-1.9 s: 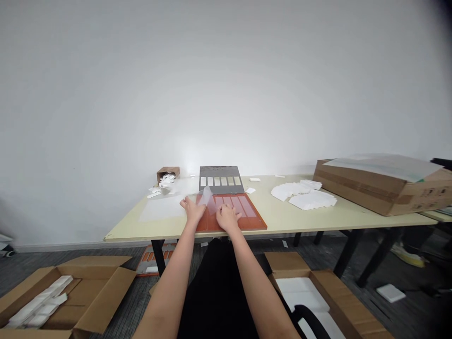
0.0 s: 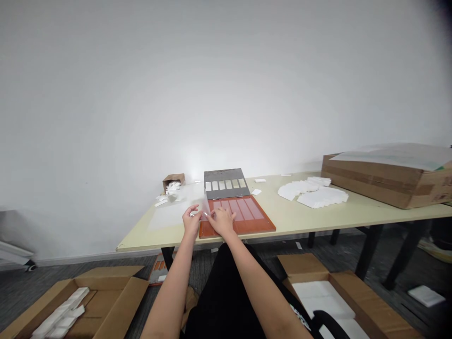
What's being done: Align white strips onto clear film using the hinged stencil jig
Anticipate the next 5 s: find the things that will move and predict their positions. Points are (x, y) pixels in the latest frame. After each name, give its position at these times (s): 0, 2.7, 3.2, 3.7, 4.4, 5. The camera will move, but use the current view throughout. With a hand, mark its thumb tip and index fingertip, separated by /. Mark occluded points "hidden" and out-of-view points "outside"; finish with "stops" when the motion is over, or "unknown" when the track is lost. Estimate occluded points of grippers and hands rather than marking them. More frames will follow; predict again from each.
clear backing sheet: (189, 205) (186, 219) (186, 219) (186, 219) (189, 216) (193, 215)
right hand: (208, 213)/(211, 216) (286, 262)/(288, 261) (283, 256)/(286, 260) (266, 264)/(266, 262) (217, 204)/(218, 209) (226, 193)/(232, 192)

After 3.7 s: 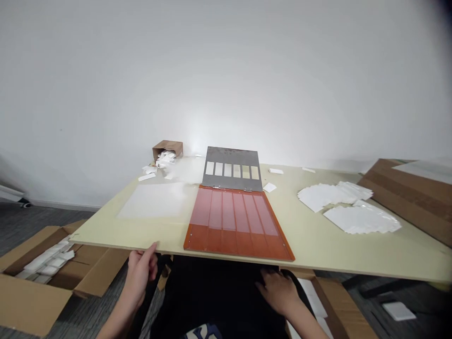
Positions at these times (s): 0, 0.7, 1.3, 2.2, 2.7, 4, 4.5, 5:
clear backing sheet: (174, 201) (177, 198) (183, 198) (170, 194) (165, 189) (175, 200) (175, 204) (172, 204)
left hand: (154, 244)/(144, 264) (185, 216)/(190, 218) (182, 208)/(187, 203) (173, 205)/(184, 200) (175, 204)/(178, 194) unknown
right hand: (261, 283)/(261, 278) (215, 204)/(216, 211) (233, 193)/(239, 190) (176, 216)/(176, 196) (178, 217)/(184, 208) (193, 217)/(192, 223) stops

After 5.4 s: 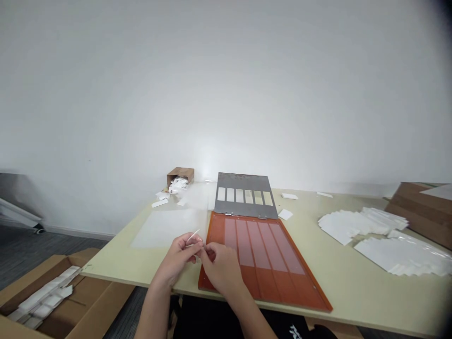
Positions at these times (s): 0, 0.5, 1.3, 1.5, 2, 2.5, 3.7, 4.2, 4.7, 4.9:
left hand: (204, 242)/(201, 244) (205, 246)/(202, 245) (205, 249)/(202, 247) (205, 250)/(201, 249) (204, 249)/(201, 248) (204, 247)/(201, 247) (198, 254)/(186, 218) (197, 253)/(185, 218) (198, 246)/(179, 217) (200, 239)/(180, 216)
right hand: (203, 249)/(201, 259) (205, 249)/(203, 254) (204, 252)/(201, 255) (206, 252)/(201, 254) (211, 248)/(203, 252) (210, 249)/(205, 254) (217, 249)/(214, 254) (217, 249)/(214, 255) (219, 250)/(216, 256) (218, 254)/(216, 260)

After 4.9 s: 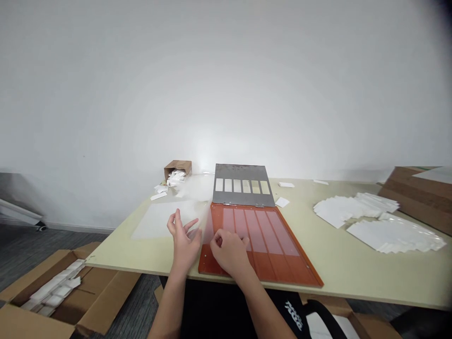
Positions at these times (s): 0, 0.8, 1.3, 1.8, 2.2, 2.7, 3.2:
clear backing sheet: (189, 218) (190, 215) (190, 214) (188, 214) (187, 214) (181, 215) (168, 219)
left hand: (199, 228)/(178, 208) (202, 224)/(185, 205) (201, 224)/(184, 205) (200, 223)/(182, 205) (201, 222)/(181, 205) (194, 219)/(173, 203) (165, 214)/(139, 215)

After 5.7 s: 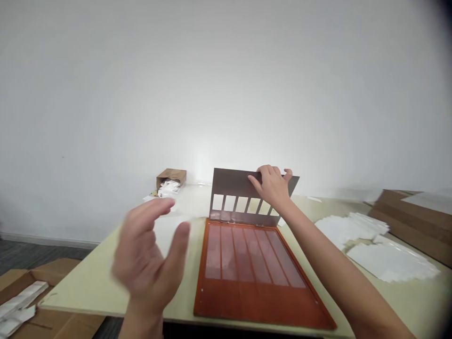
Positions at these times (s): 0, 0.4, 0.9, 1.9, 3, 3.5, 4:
grey hinged stencil plate: (252, 198) (254, 244) (255, 260) (252, 263) stops
small stack of white strips: (286, 222) (286, 222) (286, 222) (282, 219) (251, 218) (243, 221) (241, 221)
right hand: (252, 176)/(257, 174) (268, 262)/(265, 248) (268, 289)/(261, 276) (285, 219)/(288, 215) (253, 222)/(254, 210) (248, 220)/(244, 212) (249, 222)/(244, 217)

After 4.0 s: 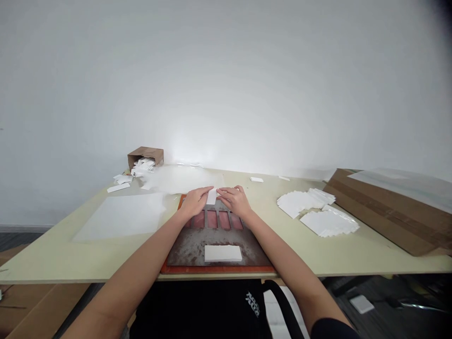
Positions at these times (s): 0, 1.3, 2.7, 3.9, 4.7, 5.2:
right hand: (219, 197)/(216, 193) (248, 207)/(250, 209) (246, 207)/(247, 211) stops

